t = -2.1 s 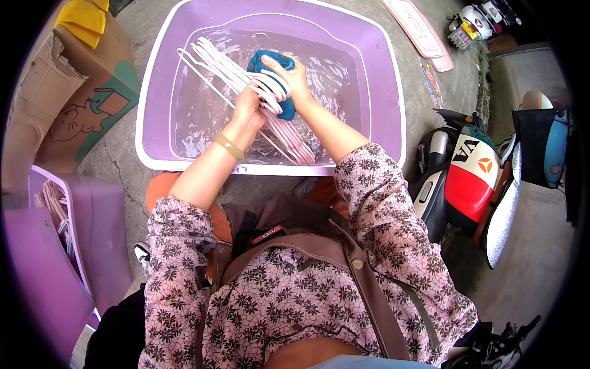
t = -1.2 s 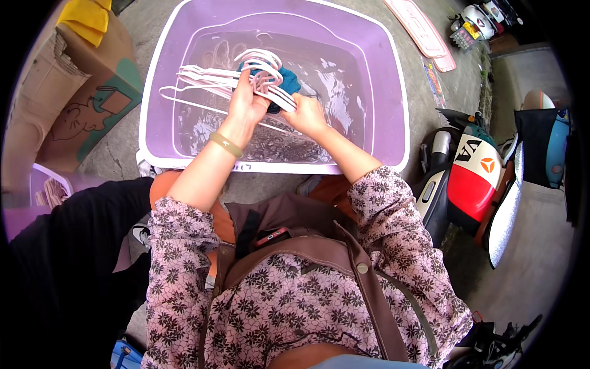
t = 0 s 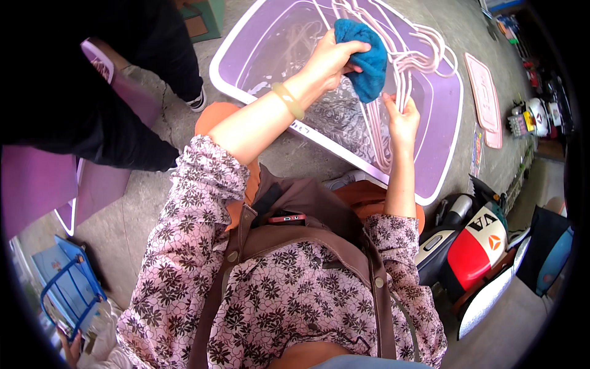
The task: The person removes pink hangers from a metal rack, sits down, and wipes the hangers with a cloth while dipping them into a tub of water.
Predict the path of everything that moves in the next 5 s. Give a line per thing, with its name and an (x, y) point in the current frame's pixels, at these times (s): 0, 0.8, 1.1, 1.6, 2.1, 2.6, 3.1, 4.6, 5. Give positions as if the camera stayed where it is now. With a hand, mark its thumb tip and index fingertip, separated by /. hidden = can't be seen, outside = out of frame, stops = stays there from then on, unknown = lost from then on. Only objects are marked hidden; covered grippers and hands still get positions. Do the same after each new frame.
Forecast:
bunch of pink hangers: (392, 74) (326, 73) (323, 71) (322, 76) (320, 78) (370, 84) (355, 86) (322, 78) (315, 83)
teal cloth: (363, 59) (144, 137) (131, 232) (95, 329) (82, 341) hidden hidden hidden hidden
dark brown cloth: hidden hidden hidden hidden hidden hidden hidden (356, 97) (357, 120)
left hand: (366, 45)/(361, 35) (128, 141)/(113, 121) (119, 237)/(113, 229) (88, 332)/(92, 338) (76, 337)/(81, 345) (229, 47)/(260, 37) (357, 35)/(369, 43) (327, 61)/(339, 66) (317, 57)/(328, 58)
right hand: (385, 96)/(389, 100) (349, 93)/(358, 93) (348, 93)/(357, 92) (345, 92)/(354, 89) (344, 96)/(351, 92) (381, 94)/(388, 93) (372, 98)/(359, 98) (360, 83)/(353, 77) (360, 121)/(358, 113)

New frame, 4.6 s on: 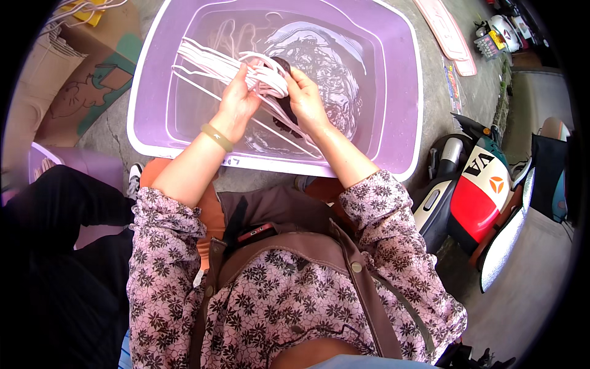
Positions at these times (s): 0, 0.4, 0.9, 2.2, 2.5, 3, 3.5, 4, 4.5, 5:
bunch of pink hangers: (244, 83) (241, 90) (240, 86) (242, 70) (257, 81) (278, 75) (272, 66) (269, 69) (250, 62) (230, 65)
dark brown cloth: (284, 92) (300, 112) (322, 114) (320, 101) (313, 85) (281, 53) (296, 14) (314, 26) (277, 112) (288, 95)
left hand: (242, 63)/(258, 62) (231, 62)/(246, 57) (238, 65)/(244, 60) (235, 50)/(248, 48) (259, 68)/(262, 56) (295, 98)/(291, 91) (293, 82)/(290, 77) (278, 82)/(262, 113) (253, 47)/(252, 86) (226, 34)/(238, 65)
right hand: (282, 76)/(273, 70) (304, 111)/(297, 104) (319, 99)/(323, 87) (318, 100)/(324, 85) (318, 72)/(310, 60) (261, 32)/(259, 15) outside outside (256, 82)/(251, 91) (282, 78)/(279, 74)

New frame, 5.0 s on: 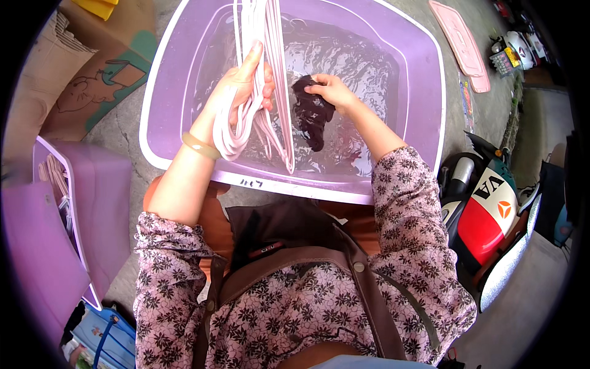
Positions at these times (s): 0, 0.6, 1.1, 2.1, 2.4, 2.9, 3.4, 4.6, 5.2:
bunch of pink hangers: (260, 78) (268, 104) (267, 86) (251, 57) (250, 55) (262, 63) (294, 51) (305, 74) (313, 77)
dark brown cloth: (313, 109) (303, 90) (329, 111) (284, 117) (293, 143) (314, 162) (311, 148) (322, 120) (327, 107)
left hand: (259, 43)/(269, 79) (258, 57)/(260, 77) (249, 38)/(256, 50) (256, 39)/(271, 38) (242, 23)/(252, 26) (243, 13)/(264, 14) (303, 33)/(314, 48) (299, 29)/(310, 70) (306, 48)/(307, 89)
right hand: (307, 91)/(304, 86) (274, 104)/(270, 97) (332, 91)/(323, 87) (272, 95)/(299, 68) (295, 126)/(303, 102) (302, 146)/(296, 124) (299, 115)/(310, 102) (336, 96)/(325, 75) (305, 96)/(303, 76)

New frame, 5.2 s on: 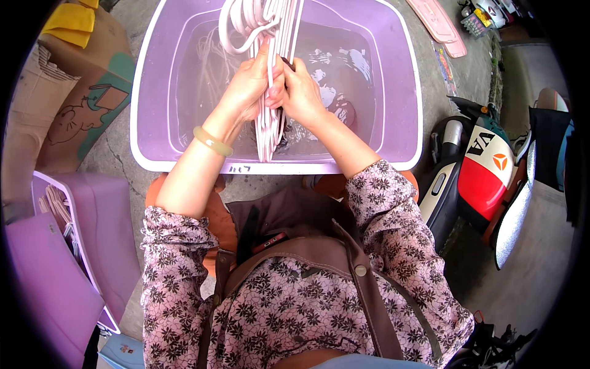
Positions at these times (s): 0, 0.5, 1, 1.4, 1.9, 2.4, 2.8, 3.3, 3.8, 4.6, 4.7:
bunch of pink hangers: (275, 60) (256, 62) (259, 92) (261, 87) (277, 77) (260, 94) (267, 81) (270, 86) (268, 85) (264, 88) (264, 88)
dark brown cloth: (287, 78) (318, 51) (339, 77) stops
left hand: (263, 37)/(271, 72) (252, 45)/(263, 71) (278, 74)/(285, 76) (296, 84)/(279, 64) (274, 71)/(262, 58) (290, 59)/(288, 52) (274, 65)/(289, 36) (282, 58)/(287, 37) (283, 52)/(286, 42) (285, 54)/(283, 46) (284, 54)/(282, 47)
right hand: (274, 83)/(269, 65) (346, 35)/(355, 22) (250, 69)/(255, 75) (286, 95)/(291, 87) (292, 70)/(300, 67) (277, 87)/(282, 76) (298, 61)/(295, 65) (289, 72)/(293, 74) (286, 67)/(285, 78) (289, 65)/(284, 73) (291, 63)/(285, 70)

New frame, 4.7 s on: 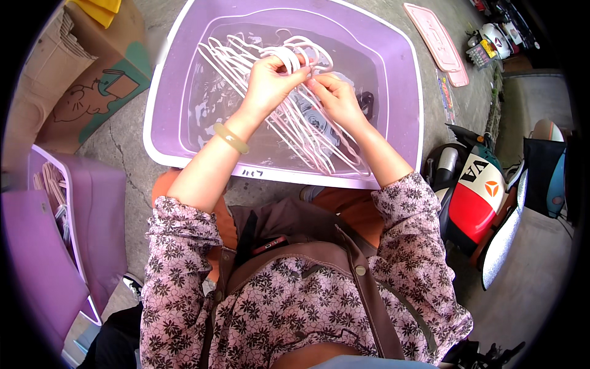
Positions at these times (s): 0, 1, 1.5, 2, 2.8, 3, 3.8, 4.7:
bunch of pink hangers: (284, 100) (273, 80) (274, 92) (289, 91) (299, 94) (299, 87) (288, 78) (295, 112)
dark brown cloth: (363, 104) (363, 104) (352, 113) (351, 72) (350, 91) (331, 99) (344, 75) (365, 87)
left hand: (309, 70)/(308, 64) (246, 9)/(252, 3) (295, 80)/(300, 77) (315, 97)/(318, 100) (317, 136)/(315, 138) (313, 141)/(308, 145) (323, 121)/(315, 124) (317, 147)/(308, 145)
right hand: (312, 79)/(305, 85) (341, 66)/(339, 61) (340, 119)/(343, 118) (320, 92)/(312, 81) (317, 88)/(308, 81) (329, 87)/(331, 84) (333, 90)/(324, 82) (357, 70)/(349, 74)

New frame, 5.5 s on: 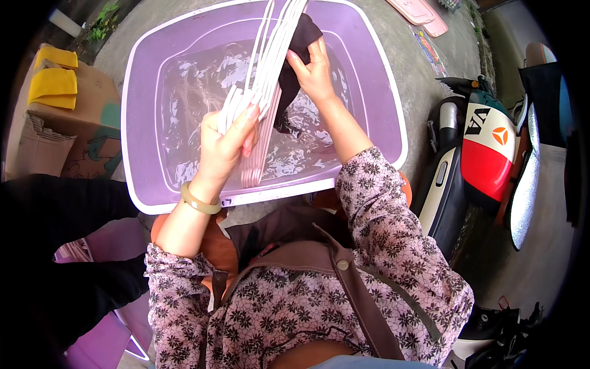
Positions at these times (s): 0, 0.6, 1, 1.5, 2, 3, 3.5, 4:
bunch of pink hangers: (263, 88) (272, 85) (274, 85) (263, 94) (237, 91) (230, 109) (222, 108) (228, 109)
dark brown cloth: (297, 65) (288, 72) (307, 63) (292, 77) (298, 112) (290, 118) (250, 100) (250, 111)
left hand: (254, 107)/(252, 139) (202, 68)/(200, 105) (204, 88)/(215, 91) (242, 56)/(238, 50) (234, 67)/(226, 57) (226, 100)/(213, 85) (218, 108)/(217, 87) (224, 115)/(219, 100)
right hand: (286, 53)/(300, 28) (300, 44)/(284, 46) (296, 49)/(296, 43) (279, 87)/(274, 71) (296, 98)/(293, 92) (289, 101)/(290, 94) (252, 107)/(244, 93) (249, 119)/(247, 107)

